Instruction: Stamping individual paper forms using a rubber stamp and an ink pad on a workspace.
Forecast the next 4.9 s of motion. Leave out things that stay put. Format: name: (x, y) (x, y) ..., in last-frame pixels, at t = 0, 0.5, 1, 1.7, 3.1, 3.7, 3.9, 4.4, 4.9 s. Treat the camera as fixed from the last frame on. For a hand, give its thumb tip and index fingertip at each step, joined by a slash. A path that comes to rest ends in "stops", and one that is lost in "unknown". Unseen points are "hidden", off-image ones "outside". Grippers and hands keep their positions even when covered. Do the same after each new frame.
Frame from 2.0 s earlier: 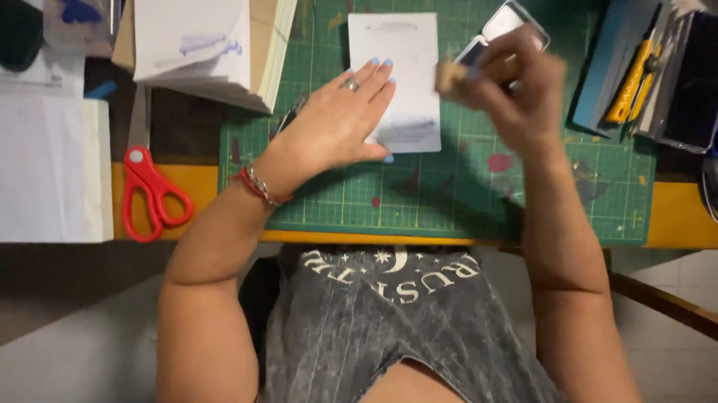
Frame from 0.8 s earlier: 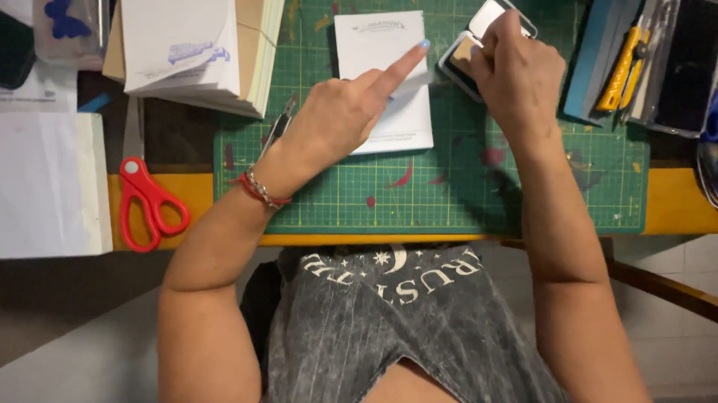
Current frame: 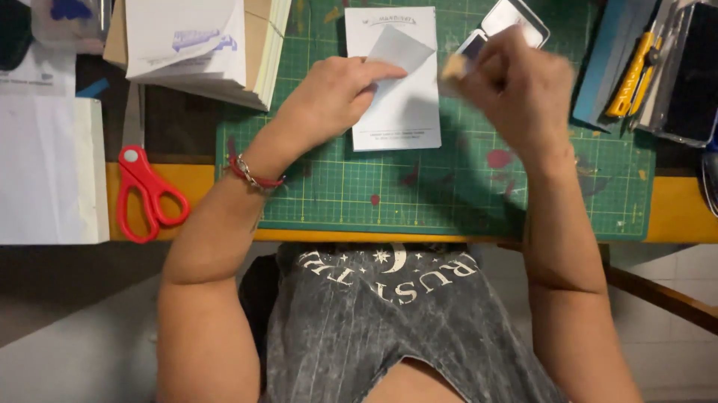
wooden rubber stamp: (466, 69) (405, 117) (406, 118) (511, 53) (492, 54) (413, 114) (407, 117) (403, 117) (503, 52)
left hand: (365, 87)/(400, 73) (366, 89)/(397, 74) (373, 100)/(402, 77) (389, 152)/(404, 105) (357, 92)/(435, 50) (365, 105)/(401, 52) (364, 105)/(402, 54) (374, 108)/(401, 73) (391, 138)/(392, 105)
right hand: (468, 66)/(488, 63) (410, 111)/(425, 108) (412, 107)/(424, 108) (517, 36)/(527, 31) (495, 46)/(515, 46) (416, 109)/(433, 100) (413, 110)/(428, 106) (409, 108)/(420, 104) (502, 36)/(522, 34)

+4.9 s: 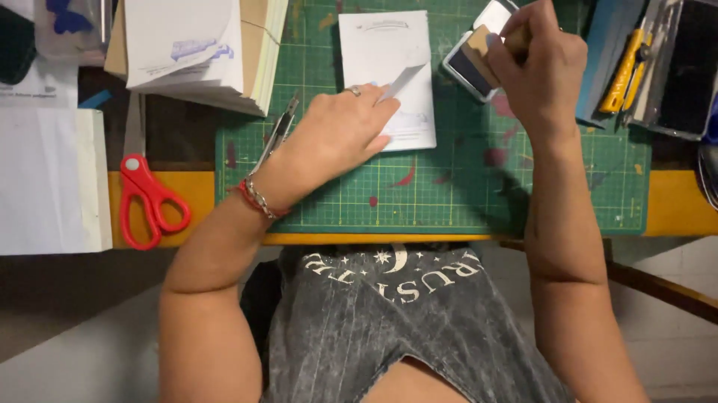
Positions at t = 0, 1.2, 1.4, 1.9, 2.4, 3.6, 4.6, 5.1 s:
left hand: (388, 139)/(387, 106) (386, 120)/(379, 118) (388, 113)/(380, 112) (394, 105)/(385, 95) (399, 110)/(409, 94) (398, 115)/(408, 89) stops
right hand: (493, 36)/(512, 33) (488, 45)/(506, 42) (488, 45)/(506, 43) (483, 25)/(525, 5) (410, 112)/(433, 118) (411, 113)/(429, 119) (406, 121)/(431, 120) (407, 117)/(427, 115)

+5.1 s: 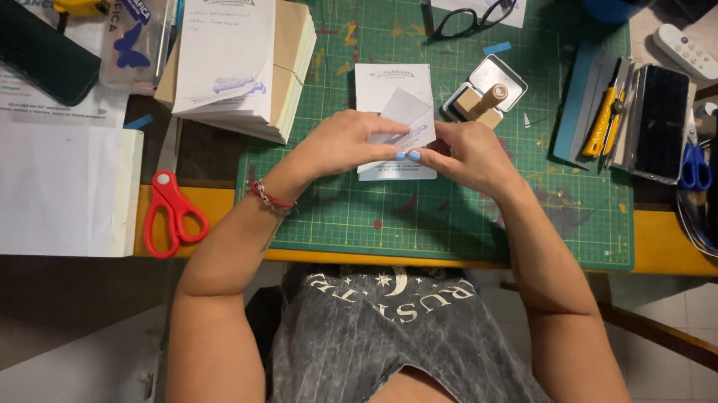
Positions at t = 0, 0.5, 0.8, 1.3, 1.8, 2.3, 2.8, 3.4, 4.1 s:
left hand: (402, 152)/(409, 131) (400, 149)/(408, 131) (400, 150)/(408, 131) (400, 149)/(408, 130) (394, 131)/(404, 125) (399, 145)/(415, 122) (381, 118)/(412, 74) (376, 123)/(417, 97) (379, 130)/(410, 103)
right hand: (411, 152)/(428, 153) (409, 152)/(430, 153) (411, 152)/(428, 152) (411, 152)/(430, 153) (429, 138)/(444, 134) (432, 133)/(423, 121) (475, 94)/(493, 71) (483, 98)/(494, 93) (479, 101)/(491, 93)

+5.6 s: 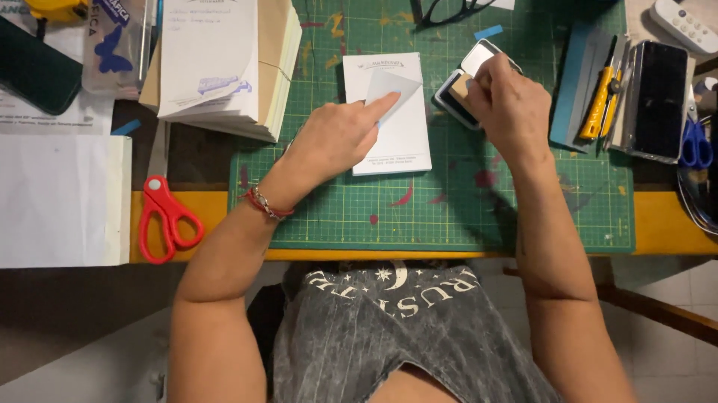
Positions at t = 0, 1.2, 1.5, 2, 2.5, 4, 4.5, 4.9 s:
wooden rubber stamp: (470, 91) (391, 146) (391, 145) (396, 143) (478, 87) stops
left hand: (370, 124)/(394, 93) (368, 135)/(390, 99) (366, 133)/(391, 97) (372, 135)/(393, 96) (395, 177)/(405, 127) (376, 126)/(383, 119) (391, 138)/(398, 131) (395, 140)/(399, 127)
right hand: (475, 82)/(488, 82) (401, 147)/(406, 138) (398, 126)/(411, 132) (403, 133)/(409, 132) (484, 61)/(495, 81) (403, 149)/(405, 144) (413, 132)/(421, 145) (404, 137)/(423, 145)

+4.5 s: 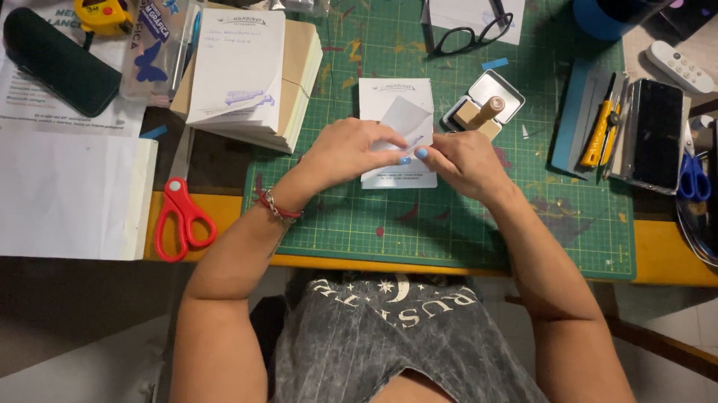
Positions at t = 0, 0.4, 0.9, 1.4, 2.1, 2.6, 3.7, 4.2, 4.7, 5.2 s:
left hand: (400, 154)/(407, 149) (404, 157)/(408, 145) (402, 154)/(407, 143) (399, 154)/(407, 143) (398, 152)/(407, 142) (401, 155)/(408, 143) (399, 156)/(407, 143) (400, 156)/(407, 143) (398, 153)/(408, 143) (380, 142)/(408, 125)
right hand: (422, 151)/(428, 164) (412, 155)/(430, 163) (412, 155)/(427, 162) (413, 156)/(430, 163) (413, 156)/(429, 162) (413, 158)/(426, 160) (415, 156)/(427, 162) (413, 157)/(425, 162) (414, 155)/(425, 164) (492, 98)/(504, 106)

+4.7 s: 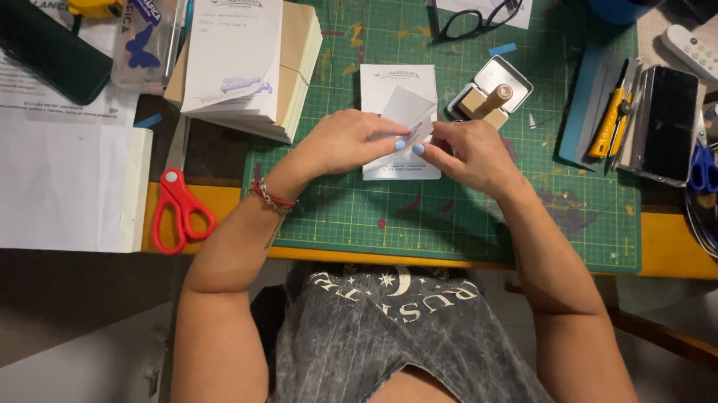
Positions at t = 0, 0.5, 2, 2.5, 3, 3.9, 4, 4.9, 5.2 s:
wooden rubber stamp: (489, 104) (489, 104) (407, 150) (406, 151) (490, 101) stops
left hand: (400, 143)/(411, 132) (382, 131)/(410, 113) (378, 119)/(396, 67) (381, 122)/(404, 82) (365, 124)/(409, 97) (399, 160)/(402, 141) (399, 162)/(402, 141) (401, 173)/(407, 142) (398, 183)/(411, 143)
right hand: (416, 145)/(428, 154) (499, 86)/(511, 94) (412, 144)/(423, 137) (408, 143)/(421, 140) (492, 81)/(507, 85) (628, 90)/(672, 88) (649, 117)/outside (625, 94)/outside (622, 94)/outside

